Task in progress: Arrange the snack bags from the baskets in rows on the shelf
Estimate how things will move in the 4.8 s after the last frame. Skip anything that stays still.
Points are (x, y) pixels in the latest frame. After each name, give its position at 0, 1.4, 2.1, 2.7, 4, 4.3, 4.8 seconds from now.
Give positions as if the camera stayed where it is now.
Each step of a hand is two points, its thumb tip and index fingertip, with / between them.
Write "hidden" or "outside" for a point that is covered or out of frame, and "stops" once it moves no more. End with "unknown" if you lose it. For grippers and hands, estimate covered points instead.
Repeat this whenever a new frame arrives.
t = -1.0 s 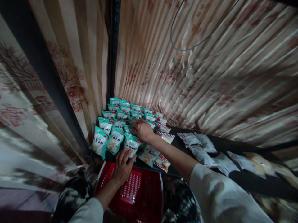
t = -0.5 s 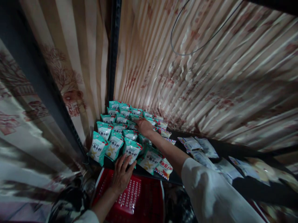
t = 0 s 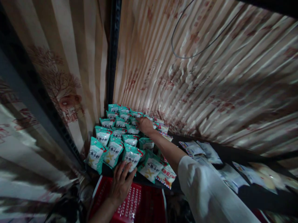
teal snack bag: (151, 168) (151, 168) (151, 168) (148, 169) (145, 166) (146, 166) (145, 162)
left hand: (132, 176)/(137, 170) (131, 177)/(137, 170) (131, 176)/(137, 170) (131, 175)/(137, 170) (130, 175)/(136, 171) (135, 179)/(140, 173) (144, 185)/(151, 180)
right hand: (137, 123)/(137, 122) (149, 138)/(147, 138) (160, 154)/(156, 148) (154, 172)/(153, 157) (152, 168)/(148, 154) stops

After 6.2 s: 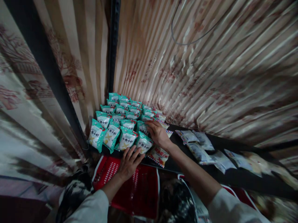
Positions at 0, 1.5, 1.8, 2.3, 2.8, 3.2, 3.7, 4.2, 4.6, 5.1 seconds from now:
right hand: (148, 127)/(143, 123) (146, 121)/(146, 124) (147, 122)/(146, 124) (148, 119)/(147, 121) (140, 121)/(138, 118) (133, 124)/(131, 122) (146, 123)/(144, 123) (150, 119)/(150, 116) (150, 122)/(149, 119) (153, 117)/(152, 118)

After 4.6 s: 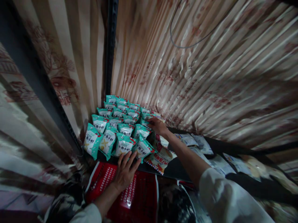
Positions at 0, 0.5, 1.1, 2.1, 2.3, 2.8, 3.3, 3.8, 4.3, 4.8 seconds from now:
right hand: (148, 125)/(147, 122) (152, 121)/(150, 121) (151, 119)/(150, 119) (149, 119)/(147, 117) (153, 117)/(151, 114) (148, 118)/(147, 114) unknown

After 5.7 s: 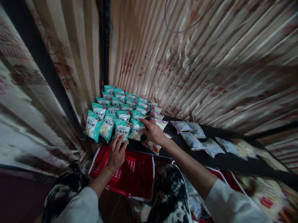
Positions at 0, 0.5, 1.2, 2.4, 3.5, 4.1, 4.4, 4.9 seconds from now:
cream snack bag with striped edges: (153, 145) (153, 145) (153, 145) (154, 136) stops
cream snack bag with striped edges: (160, 125) (160, 125) (160, 125) (160, 125) (154, 123) (153, 124) (151, 124) (149, 122)
left hand: (122, 148)/(129, 141) (123, 148)/(130, 141) (133, 155)/(140, 150) (143, 150)/(151, 145) (144, 154)/(150, 148) stops
right hand: (142, 130)/(139, 120) (141, 129)/(138, 121) (168, 144)/(174, 136) (155, 143)/(158, 136) (156, 133)/(156, 128) (164, 128)/(160, 126) (159, 124)/(160, 121) (154, 123)/(157, 118)

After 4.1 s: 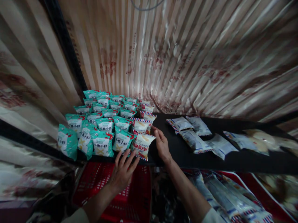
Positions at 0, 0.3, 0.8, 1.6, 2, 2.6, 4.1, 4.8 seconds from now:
cream snack bag with striped edges: (149, 117) (149, 117) (145, 115) stops
right hand: (155, 132)/(151, 128) (149, 126)/(152, 122) (144, 126)/(148, 119) (150, 121)/(150, 118) (148, 118)/(152, 114) (146, 118)/(149, 114) (146, 115)/(147, 110) (146, 115)/(147, 111)

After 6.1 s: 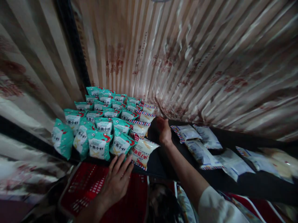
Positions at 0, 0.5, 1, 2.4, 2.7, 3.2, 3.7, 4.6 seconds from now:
cream snack bag with striped edges: (142, 152) (141, 152) (139, 152) (139, 149) (136, 149) (137, 152) stops
cream snack bag with striped edges: (186, 133) (186, 133) (186, 133) (186, 133) (186, 133) (186, 133) (188, 131) (187, 140)
left hand: (129, 174)/(134, 165) (127, 193)/(137, 183) (127, 194)/(138, 182) (122, 161)/(130, 147) (123, 164)/(131, 151) (139, 195)/(151, 183) (152, 188)/(163, 179) (181, 155)/(177, 141)
right hand: (167, 119)/(158, 118) (168, 153)/(164, 148) (145, 163)/(148, 149) (141, 151)/(144, 144) (140, 154)/(146, 143) (170, 153)/(168, 142) (186, 140)/(177, 131) (208, 133)/(197, 126)

